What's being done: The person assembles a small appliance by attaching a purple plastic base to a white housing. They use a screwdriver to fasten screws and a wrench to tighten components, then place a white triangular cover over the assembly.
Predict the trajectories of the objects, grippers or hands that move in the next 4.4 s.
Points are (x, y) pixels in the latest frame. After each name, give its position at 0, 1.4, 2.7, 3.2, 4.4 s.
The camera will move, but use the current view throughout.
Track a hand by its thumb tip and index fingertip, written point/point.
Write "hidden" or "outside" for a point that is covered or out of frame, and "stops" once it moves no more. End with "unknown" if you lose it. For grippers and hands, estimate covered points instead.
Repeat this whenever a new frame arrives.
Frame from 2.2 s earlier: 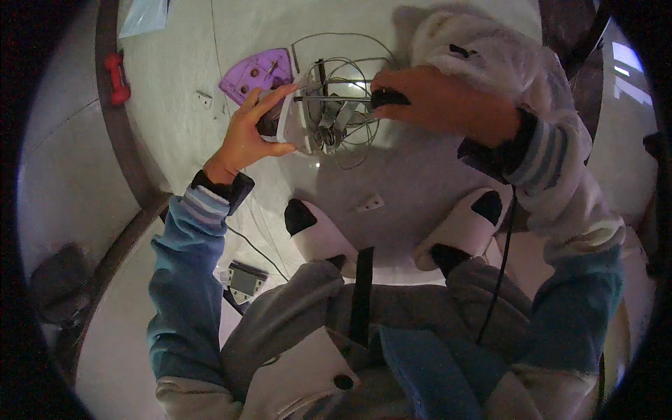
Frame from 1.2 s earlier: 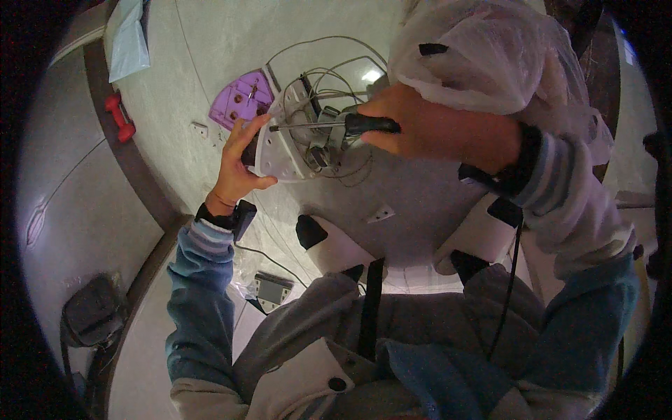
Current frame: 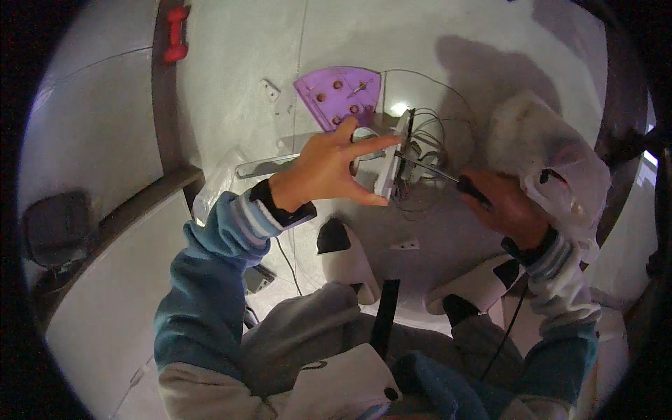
right hand: (467, 198)/(466, 176) (475, 199)/(470, 176) (480, 194)/(478, 171) (480, 204)/(478, 182) (477, 203)/(476, 183)

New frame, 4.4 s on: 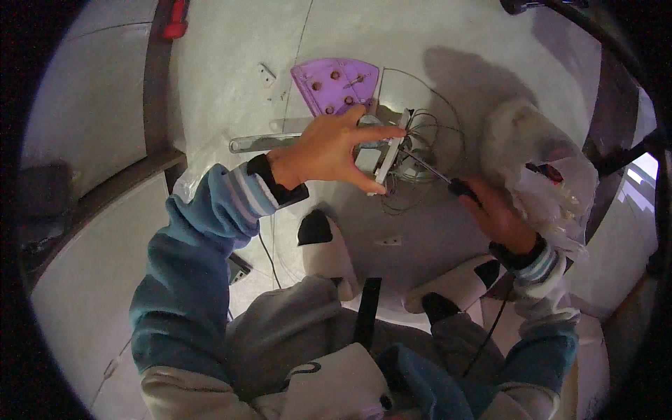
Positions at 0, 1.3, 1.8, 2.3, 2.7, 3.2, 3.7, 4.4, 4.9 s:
silver adjustable wrench: (275, 142) (277, 136) (283, 137) (283, 141) (284, 141) stops
white triangular base with metal plate: (392, 153) (391, 155) (387, 152) (377, 147) (377, 148) (382, 150) stops
left hand: (374, 193)/(401, 136) (373, 191)/(404, 137) (361, 184)/(399, 134) (344, 180)/(391, 131) (343, 178)/(391, 130) (346, 180)/(396, 132) stops
right hand: (463, 202)/(463, 182) (460, 204)/(459, 188) (457, 206)/(460, 188) (448, 204)/(453, 185) (446, 205)/(451, 187) (446, 203)/(453, 188) (450, 204)/(457, 187) (447, 204)/(452, 187) (451, 209)/(454, 188)

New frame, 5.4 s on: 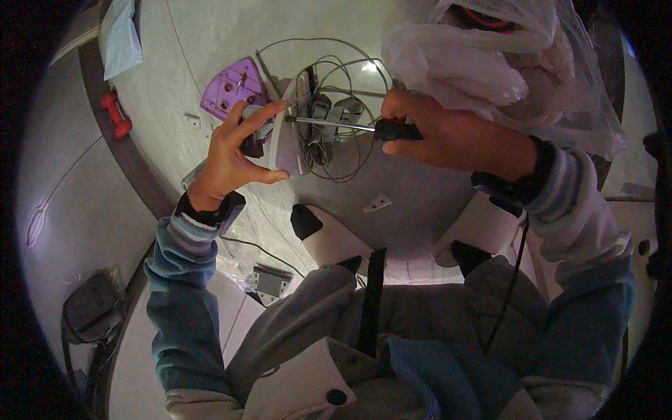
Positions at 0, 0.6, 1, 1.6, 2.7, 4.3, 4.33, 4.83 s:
right hand: (387, 145)/(389, 119) (390, 144)/(390, 124) (394, 143)/(386, 118) (392, 141)/(394, 118) (393, 149)/(394, 121) (377, 151)/(378, 136) (375, 151)/(379, 144) (382, 150)/(395, 128)

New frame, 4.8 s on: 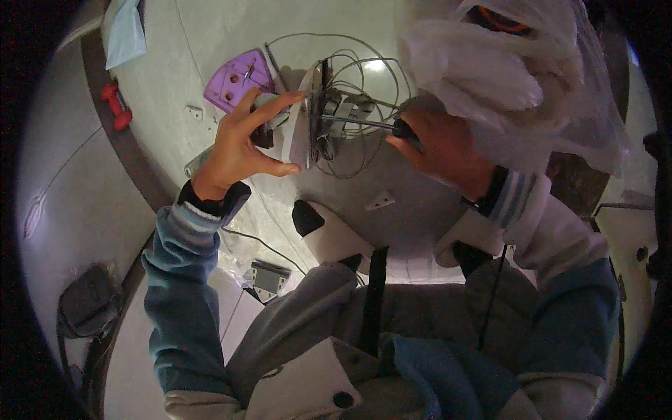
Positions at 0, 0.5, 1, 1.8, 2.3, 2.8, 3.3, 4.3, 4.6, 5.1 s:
black-handled screwdriver: (380, 125) (403, 104) (292, 84) (342, 50) (372, 25) outside outside stops
silver adjustable wrench: (200, 163) (200, 165) (201, 165) (203, 164) (203, 163) (208, 161) (207, 165) (168, 73) (188, 37) (202, 45)
white triangular base with metal plate: (303, 119) (298, 120) (298, 132) (305, 119) (306, 116) (310, 112) (315, 112) (322, 109) stops
left hand: (286, 165)/(295, 98) (288, 166)/(294, 98) (290, 163)/(295, 97) (294, 163)/(297, 95) (304, 162)/(302, 91) (309, 162)/(307, 91) (315, 160)/(310, 91) (219, 42)/(225, 5) (240, 15)/outside (254, 24)/outside
right hand: (391, 146)/(404, 125) (390, 128)/(403, 117) (301, 119)/(307, 99) (338, 85)/(353, 70) (367, 60)/(382, 28) (364, 18)/outside (310, 140)/(327, 89) (319, 136)/(333, 90) (314, 142)/(335, 95) (314, 142)/(333, 94)

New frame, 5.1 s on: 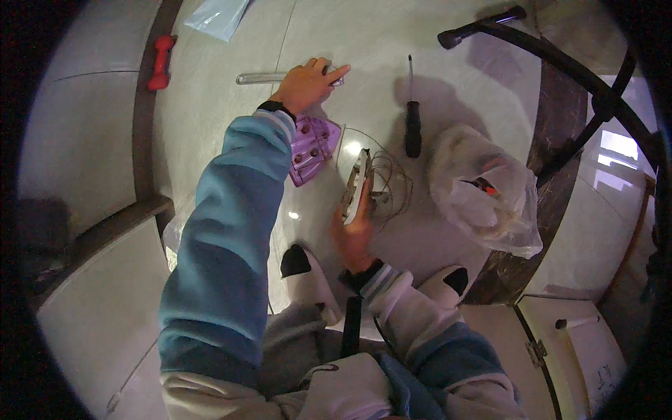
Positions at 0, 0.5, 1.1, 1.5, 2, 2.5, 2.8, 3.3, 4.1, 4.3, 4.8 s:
white triangular base with metal plate: (357, 186) (359, 183) (364, 241) (333, 256) (287, 248) (275, 240) (247, 215) (241, 200) (169, 199) (140, 214) (171, 201)
tangle of wire and grey straps: (385, 191) (385, 191) (385, 191) (385, 191) (385, 191) (385, 191) (256, 249) (273, 234) (429, 156) (450, 145) (325, 102)
left hand: (329, 90)/(349, 68) (361, 214)/(350, 175) (316, 221)/(323, 200) (292, 254)/(302, 247) (274, 249)/(282, 227) (251, 237)/(265, 219) (213, 203)/(247, 198) (212, 195)/(240, 185) (151, 204)/(162, 181) (122, 214)/(131, 189) (149, 197)/(163, 181)
right hand: (339, 206)/(370, 179) (339, 200)/(368, 177) (378, 251)/(362, 209) (346, 269)/(332, 230) (295, 259)/(288, 231) (318, 213)/(314, 189) (267, 248)/(259, 216) (298, 223)/(316, 221) (455, 157)/(448, 154) (454, 147)/(448, 145) (324, 101)/(336, 92)

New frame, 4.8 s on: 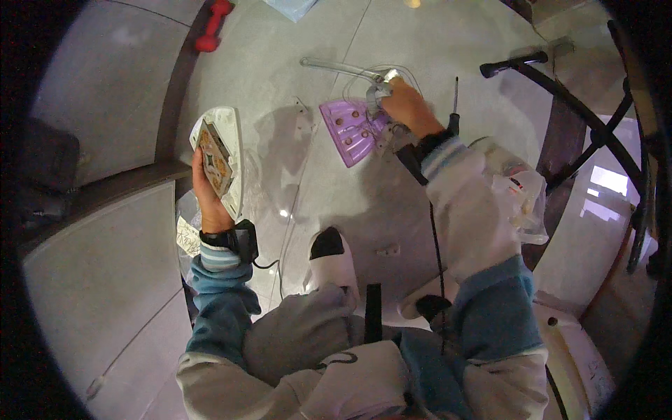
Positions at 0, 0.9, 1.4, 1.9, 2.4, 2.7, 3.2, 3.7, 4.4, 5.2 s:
white triangular base with metal plate: (218, 160) (234, 168) (281, 164) (302, 174) (314, 168) (353, 169) (395, 216) (407, 200) (407, 194) (411, 195)
purple triangular plastic cover: (353, 129) (378, 112) (445, 36) (481, 31) (486, 25) stops
tangle of wire and grey straps: (382, 100) (423, 99) (475, 66) (471, 49) (472, 37) stops
left hand: (195, 150)/(213, 138) (208, 158)/(226, 143) (253, 152)/(268, 144) (276, 164)/(283, 155) (290, 160)/(301, 149) (328, 162)/(338, 153) (356, 203)/(359, 202) (381, 212)/(376, 194) (358, 170)/(360, 166) (280, 11)/(276, 14)
right hand: (383, 99)/(392, 93) (414, 85)/(417, 87) (471, 64)/(469, 66) (478, 46)/(486, 45) (397, 143)/(388, 136) (377, 192)/(375, 167) (417, 231)/(413, 206) (427, 212)/(423, 194) (433, 204)/(432, 187) (420, 220)/(424, 204)

